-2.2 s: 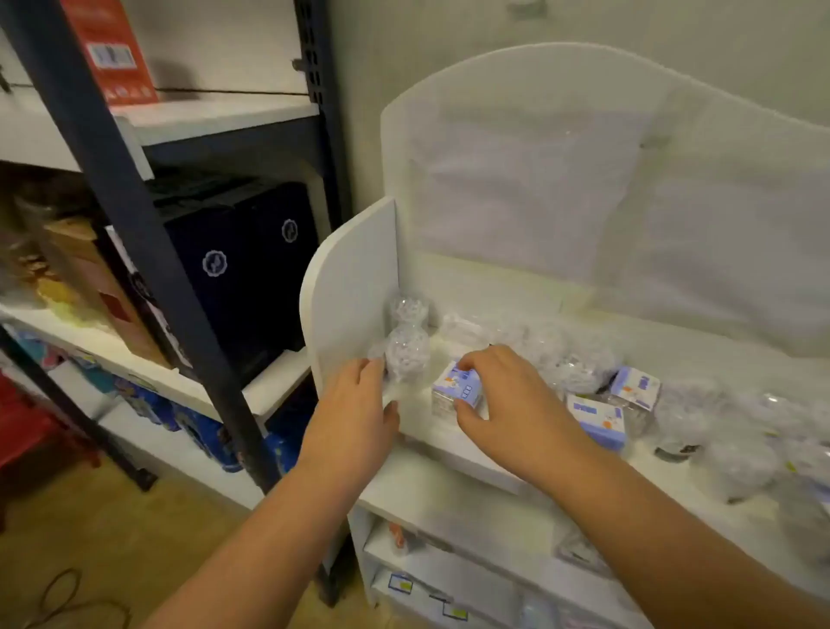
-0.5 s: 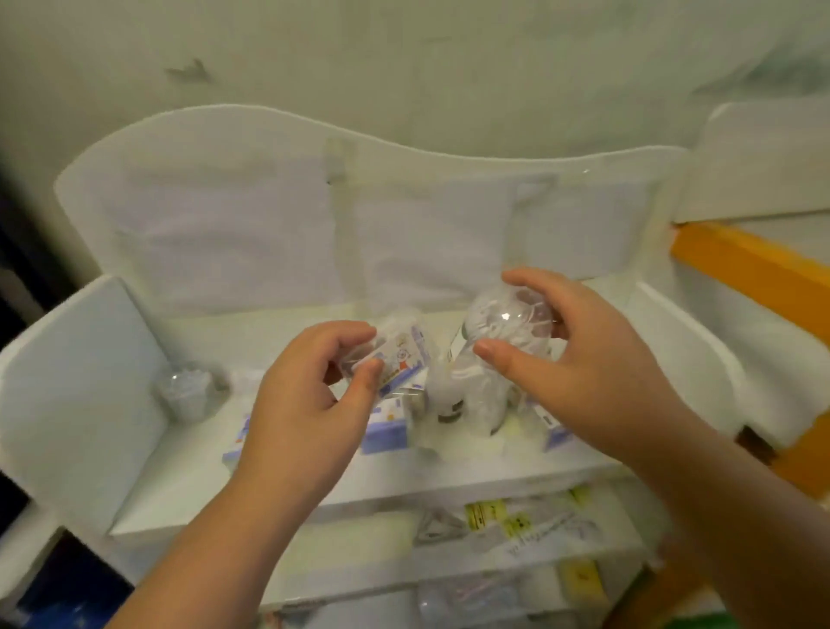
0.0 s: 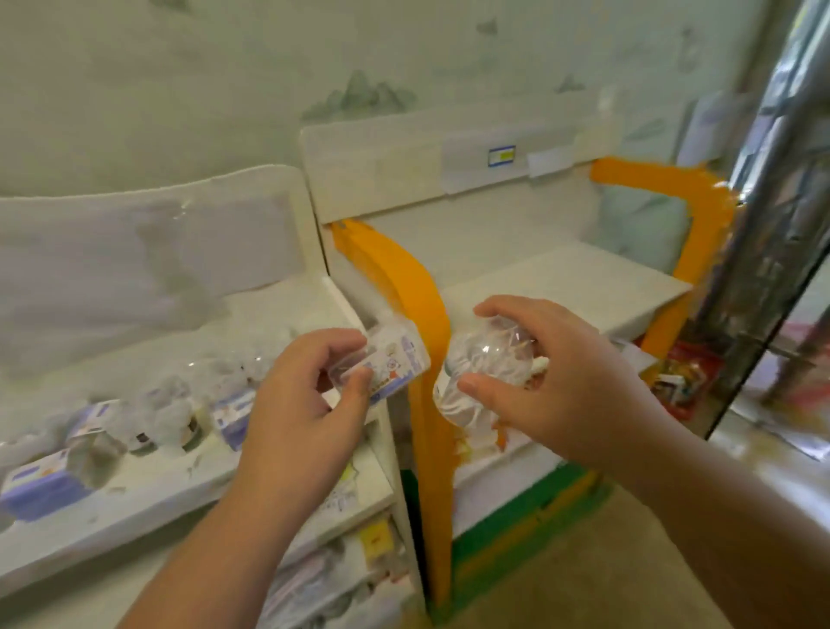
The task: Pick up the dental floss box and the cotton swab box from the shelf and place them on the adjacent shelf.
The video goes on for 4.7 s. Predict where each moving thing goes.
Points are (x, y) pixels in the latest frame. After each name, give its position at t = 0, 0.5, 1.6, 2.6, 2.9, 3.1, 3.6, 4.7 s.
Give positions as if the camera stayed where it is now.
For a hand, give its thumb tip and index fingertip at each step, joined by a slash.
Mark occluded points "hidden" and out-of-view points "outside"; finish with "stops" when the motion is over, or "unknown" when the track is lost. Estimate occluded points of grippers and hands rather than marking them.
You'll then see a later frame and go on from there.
flat clear dental floss box: (384, 361) (551, 305) (515, 235) (561, 231) (556, 238) (556, 235) (572, 221) hidden
round clear cotton swab jar with black label: (488, 367) (643, 300) (495, 249) (514, 242) (514, 242) (514, 242) (514, 242) hidden
left hand: (366, 368)/(368, 341) (537, 311)/(540, 292) (493, 252)/(499, 236) (543, 242)/(544, 234) (541, 252)/(543, 245) (540, 249)/(540, 241) (548, 239)/(536, 226) (441, 584)/(333, 577)
right hand: (463, 388)/(473, 306) (619, 321)/(625, 269) (489, 266)/(477, 243) (591, 238)/(588, 221) (608, 242)/(605, 226) (609, 241)/(604, 225) (580, 235)/(574, 220) (482, 423)/(440, 380)

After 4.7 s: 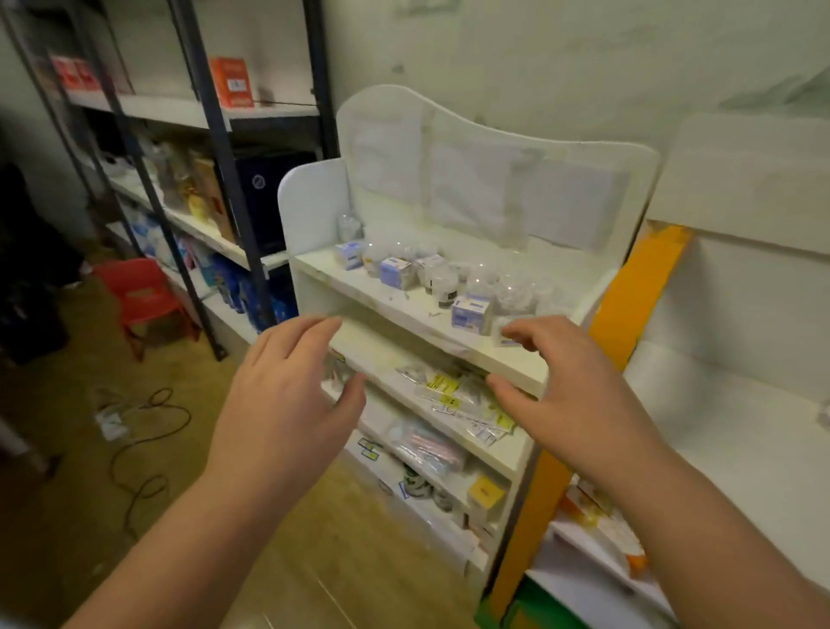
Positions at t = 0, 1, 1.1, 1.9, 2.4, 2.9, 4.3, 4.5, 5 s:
round clear cotton swab jar: (349, 228) (349, 228) (349, 228) (349, 228) (349, 220) (352, 184) (676, 474) outside outside
blue and white dental floss box: (350, 254) (350, 254) (350, 254) (328, 227) (310, 204) (307, 179) (605, 366) (749, 386) outside
left hand: (362, 371)/(340, 311) (327, 245)/(321, 220) (332, 244)/(328, 223) (325, 238)/(330, 222) (307, 217)/(310, 199) (305, 189)/(310, 174) (597, 389)/(620, 350) (734, 411)/(755, 366) outside
right hand: (488, 378)/(495, 328) (373, 242)/(375, 229) (373, 242)/(375, 229) (355, 218)/(360, 210) (340, 220)/(350, 209) (337, 187)/(352, 169) (625, 439)/(745, 428) (776, 467)/outside outside

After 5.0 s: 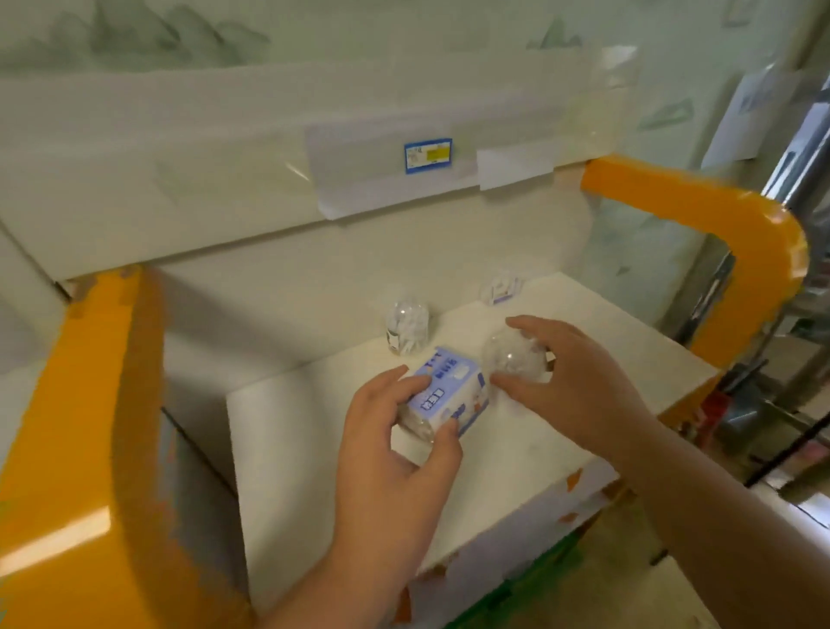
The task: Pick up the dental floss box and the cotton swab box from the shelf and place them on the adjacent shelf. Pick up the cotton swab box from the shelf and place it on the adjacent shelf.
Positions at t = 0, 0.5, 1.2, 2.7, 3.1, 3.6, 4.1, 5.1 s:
round clear cotton swab jar: (515, 359) (439, 307) (435, 314) stops
blue and white dental floss box: (444, 394) (439, 305) (459, 286) (540, 278) stops
left hand: (449, 425)/(432, 379) (455, 319)/(442, 288) (473, 300)/(466, 267) (544, 282)/(534, 275) (545, 283)/(535, 264) (458, 317)/(425, 273) outside unknown
right hand: (494, 376)/(507, 317) (444, 319)/(436, 281) (477, 305)/(472, 261) (607, 291)/(607, 259) (605, 281)/(603, 250) (511, 298)/(502, 266) (311, 563)/(268, 477) outside

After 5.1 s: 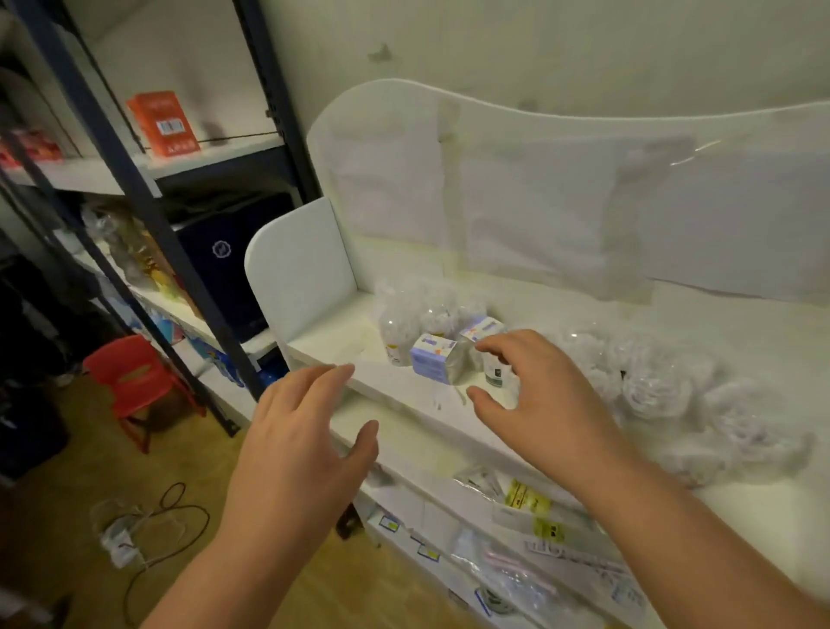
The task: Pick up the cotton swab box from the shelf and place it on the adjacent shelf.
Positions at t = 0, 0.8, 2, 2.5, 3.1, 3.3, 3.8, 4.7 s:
flat clear dental floss box: hidden (359, 293) (353, 298) (382, 311) outside hidden hidden hidden
round clear cotton swab jar with yellow label: (399, 336) (399, 336) (387, 326) (463, 380) hidden hidden hidden outside
left hand: (376, 425)/(352, 361) (349, 301)/(353, 277) (355, 312)/(352, 279) (376, 333)/(386, 286) outside unknown
right hand: (472, 393)/(472, 349) (372, 323)/(383, 292) (353, 321)/(375, 290) (408, 381)/(451, 326) unknown

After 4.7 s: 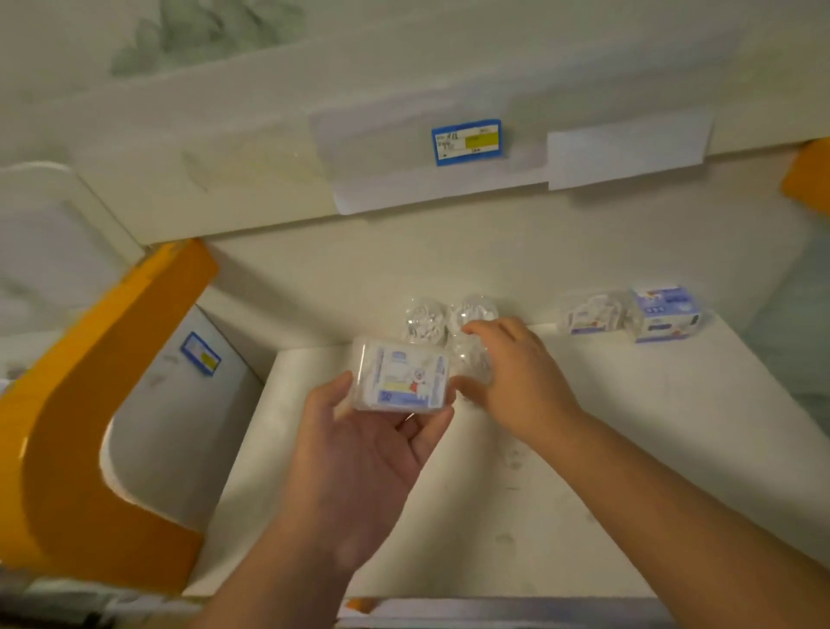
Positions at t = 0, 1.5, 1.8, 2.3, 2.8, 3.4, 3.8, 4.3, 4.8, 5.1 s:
flat clear dental floss box: (401, 377) (601, 325) stops
left hand: (359, 367)/(424, 355) (592, 341)/(576, 309) (592, 338)/(571, 304) (567, 375)/(555, 301) (126, 562)/(70, 480) outside outside outside outside outside
right hand: (451, 380)/(463, 324) (752, 426)/(759, 371) (748, 422)/(751, 369) (652, 383)/(653, 336) (324, 485)/(320, 418) outside outside outside outside outside

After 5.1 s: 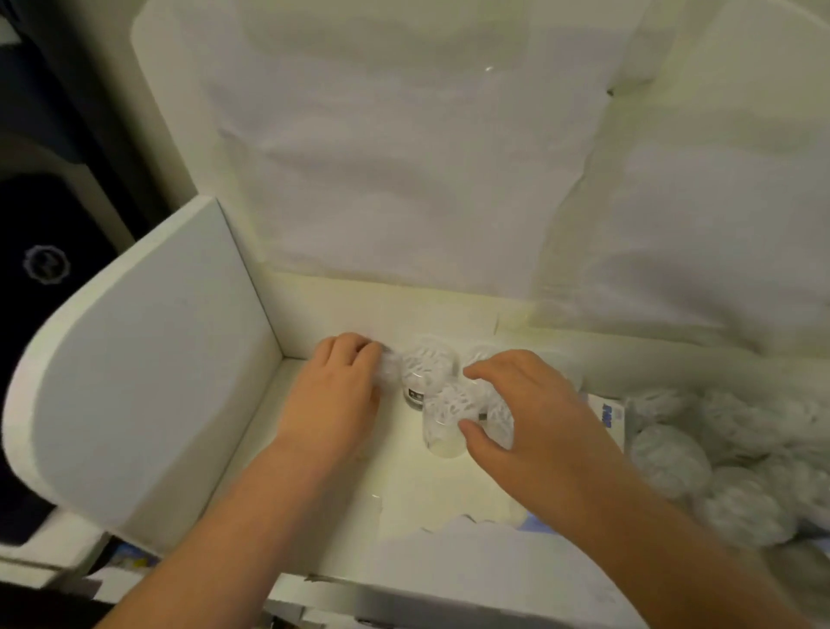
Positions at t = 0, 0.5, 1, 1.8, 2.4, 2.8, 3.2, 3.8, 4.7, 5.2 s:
slim clear plastic box: (385, 368) (360, 395) (351, 378) outside hidden hidden outside outside outside outside
small clear cotton swab jar: (450, 418) (441, 425) (440, 423) hidden hidden hidden outside outside outside outside
left hand: (364, 403)/(375, 362) (334, 414)/(348, 389) (346, 401)/(340, 375) outside unknown
right hand: (464, 422)/(463, 376) (432, 426)/(422, 380) (425, 436)/(414, 373) unknown

